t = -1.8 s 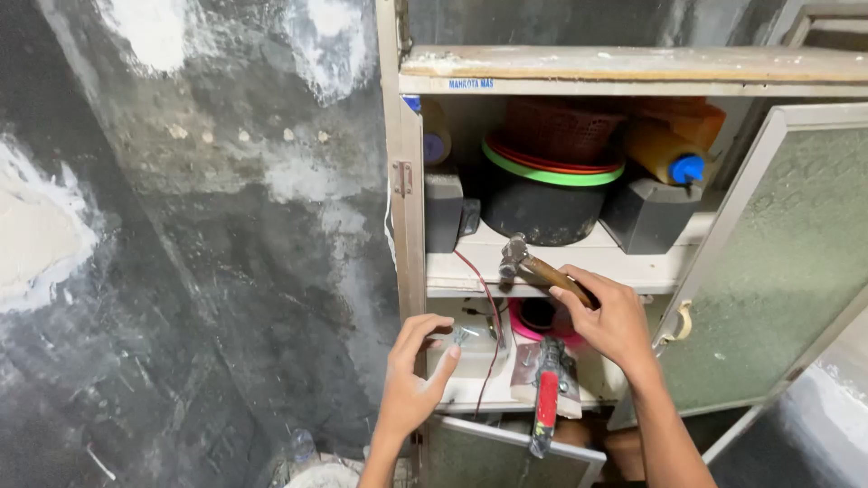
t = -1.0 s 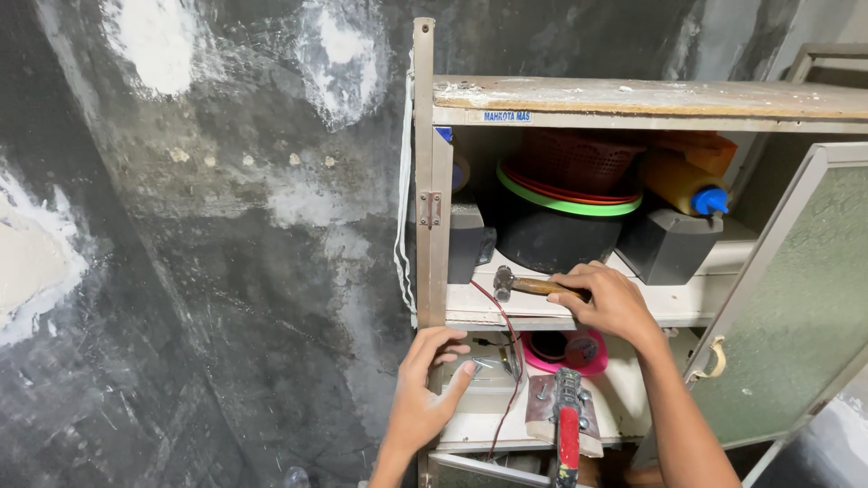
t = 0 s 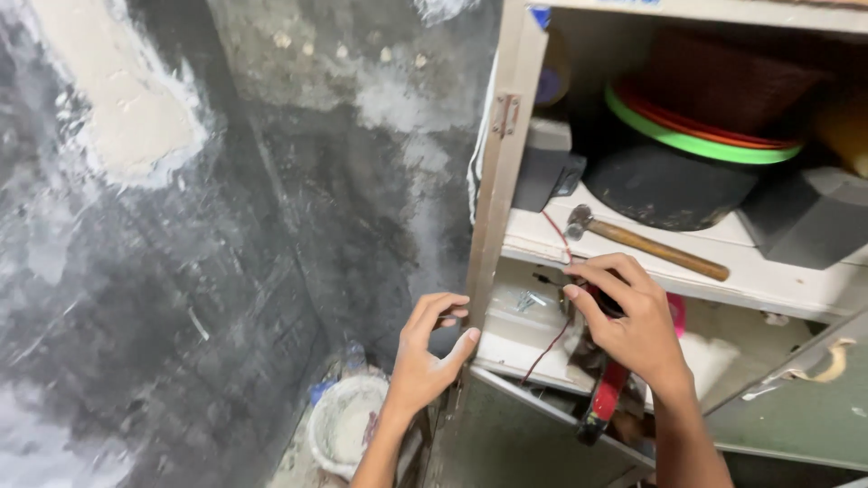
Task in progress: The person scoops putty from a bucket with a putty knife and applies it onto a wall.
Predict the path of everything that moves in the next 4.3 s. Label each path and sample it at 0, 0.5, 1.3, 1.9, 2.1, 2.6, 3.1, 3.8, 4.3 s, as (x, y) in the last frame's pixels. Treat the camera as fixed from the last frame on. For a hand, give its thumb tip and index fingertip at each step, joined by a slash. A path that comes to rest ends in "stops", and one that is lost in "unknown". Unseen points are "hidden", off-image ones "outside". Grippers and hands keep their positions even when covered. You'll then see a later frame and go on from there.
dark red putty knife: hidden hidden (365, 423) (365, 423) (365, 423) (387, 386) (373, 385) (375, 394) (382, 395)
left hand: (472, 332)/(464, 299) (368, 442)/(351, 398) outside (285, 478)/(281, 461) (301, 449)/(299, 435) (340, 387)/(333, 376) (342, 377)/(339, 371) stops
right hand: (570, 290)/(571, 269) outside/(347, 453) outside (368, 466)/(381, 448) (379, 438)/(396, 419) (387, 402)/(409, 377) (382, 394)/(378, 381) (395, 410)/(381, 394) (387, 401)/(384, 407)

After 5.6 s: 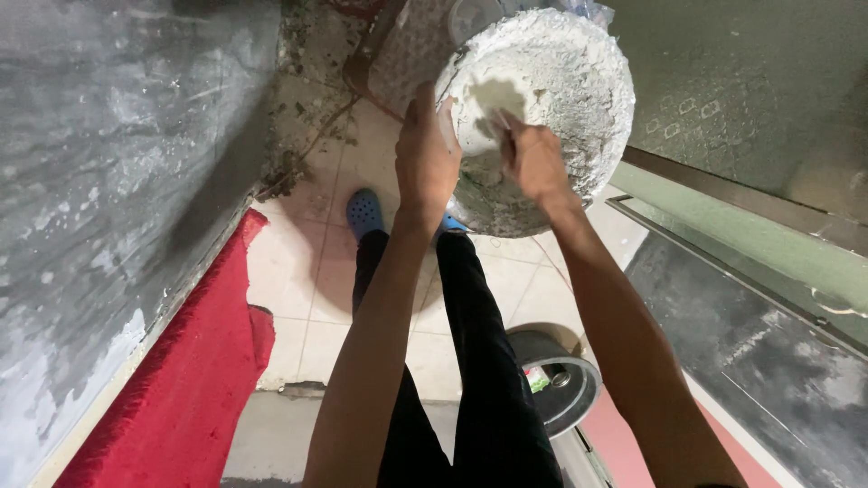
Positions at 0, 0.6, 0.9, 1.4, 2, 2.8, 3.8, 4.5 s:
dark red putty knife: (499, 125) (487, 119) (488, 125) (496, 113) (482, 114) (509, 108) (480, 113) (503, 112)
right hand: (507, 132)/(507, 117) (504, 154)/(502, 117) (510, 155)/(490, 120) (508, 150)/(508, 127) (500, 142)/(499, 123) (514, 116)/(529, 112) (493, 146)/(486, 106) (514, 124)/(521, 122)

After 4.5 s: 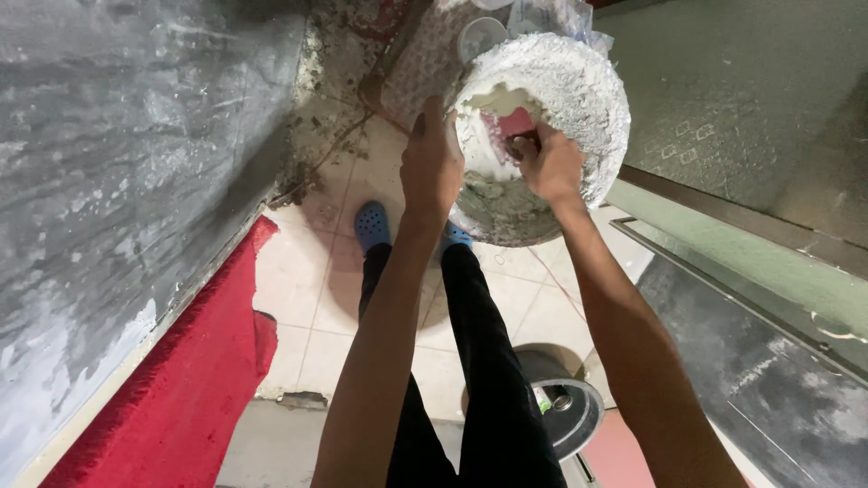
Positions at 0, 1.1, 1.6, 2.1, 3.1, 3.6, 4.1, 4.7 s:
dark red putty knife: (509, 130) (516, 121) (521, 114) (519, 135) (694, 138) hidden hidden hidden
left hand: (457, 117)/(441, 103) (462, 111)/(444, 94) (461, 109)/(443, 94) (454, 118)/(436, 107) (587, 16)/(592, 20) unknown
right hand: (519, 141)/(525, 139) (539, 138)/(541, 111) (538, 150)/(536, 112) (527, 148)/(528, 142) (699, 152)/(687, 137) unknown

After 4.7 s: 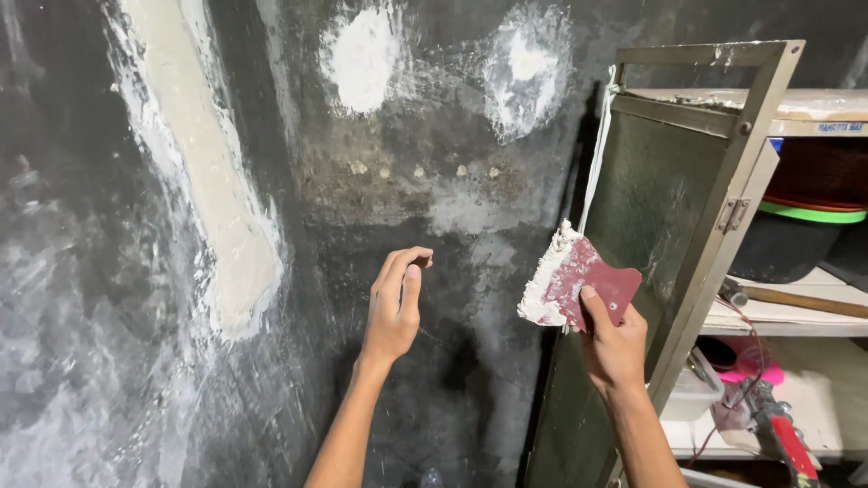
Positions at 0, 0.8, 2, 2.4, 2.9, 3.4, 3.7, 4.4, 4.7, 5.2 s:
dark red putty knife: (580, 282) (537, 184) (496, 173) (504, 167) (492, 182) (518, 178) (520, 178) (503, 161) (493, 177) (499, 161)
left hand: (414, 263)/(428, 252) (435, 188)/(423, 170) (456, 225)/(431, 184) stops
right hand: (589, 291)/(584, 284) (539, 190)/(537, 191) (502, 194)/(492, 173) (514, 192)/(505, 168) (502, 198)/(489, 178) (523, 176)/(523, 183) (526, 175)/(526, 179) (511, 188)/(505, 161) (502, 194)/(492, 176) (510, 184)/(499, 157)

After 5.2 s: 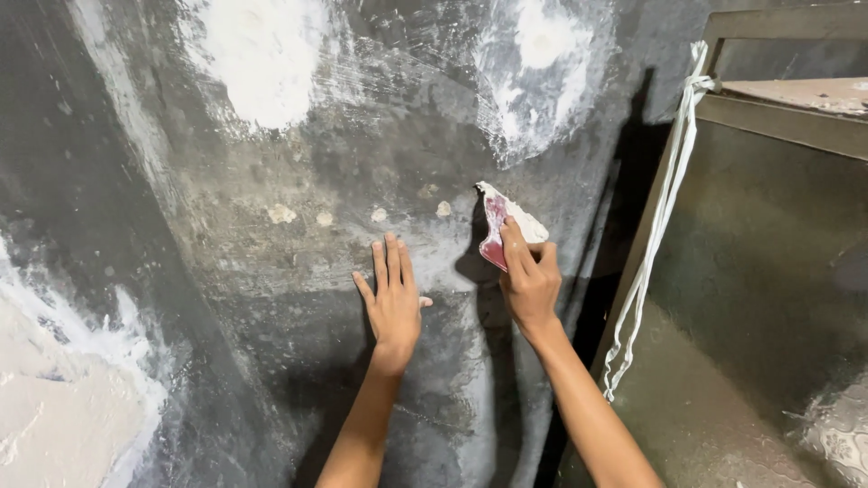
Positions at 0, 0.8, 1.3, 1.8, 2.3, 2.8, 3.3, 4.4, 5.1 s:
dark red putty knife: (505, 228) (481, 256) (493, 235) (513, 228) (529, 204) (530, 204) (479, 250) (469, 277) (420, 226)
left hand: (431, 300)/(398, 242) (431, 297)/(398, 240) (431, 302)/(398, 244) (429, 302)/(396, 244) (429, 303)/(397, 245) (429, 305)/(397, 248) (427, 307)/(394, 249) (424, 308)/(394, 249) (414, 306)/(400, 264)
right hand: (520, 262)/(506, 226) (502, 290)/(484, 254) (509, 272)/(492, 238) (522, 232)/(522, 238) (544, 202)/(548, 202) (549, 227)/(551, 207) (496, 273)/(478, 249) (491, 298)/(471, 273) (430, 254)/(415, 229)

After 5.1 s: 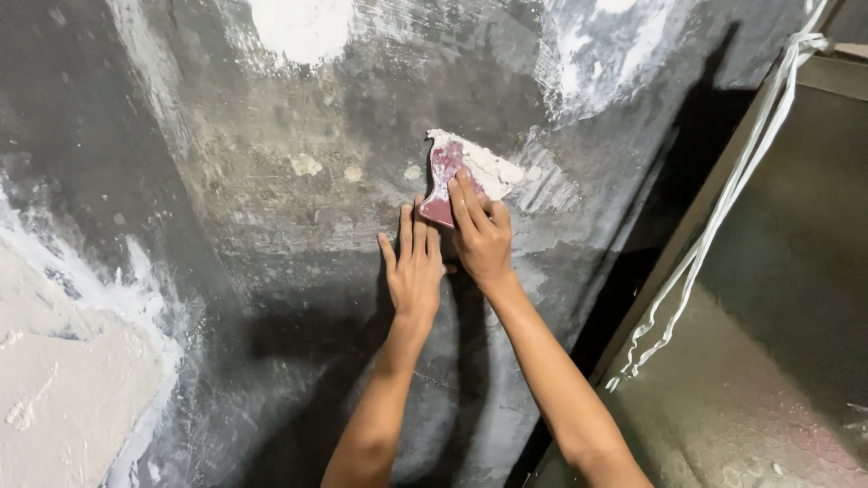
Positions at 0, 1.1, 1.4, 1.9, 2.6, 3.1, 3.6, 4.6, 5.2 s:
dark red putty knife: (458, 178) (499, 167) (486, 165) (538, 183) (499, 160) (553, 176) (528, 149) (503, 192) (480, 240)
left hand: (438, 264)/(427, 219) (408, 284)/(367, 217) (408, 287)/(369, 220) (406, 284)/(369, 217) (411, 283)/(374, 216) (411, 286)/(373, 218) (414, 288)/(375, 222) (409, 291)/(371, 225) (408, 292)/(370, 227)
right hand: (465, 209)/(453, 181) (510, 175)/(506, 170) (495, 174)/(501, 168) (546, 191)/(549, 185) (508, 167)/(519, 167) (562, 185)/(565, 181) (543, 146)/(552, 149) (524, 218)/(507, 193) (507, 260)/(489, 238)

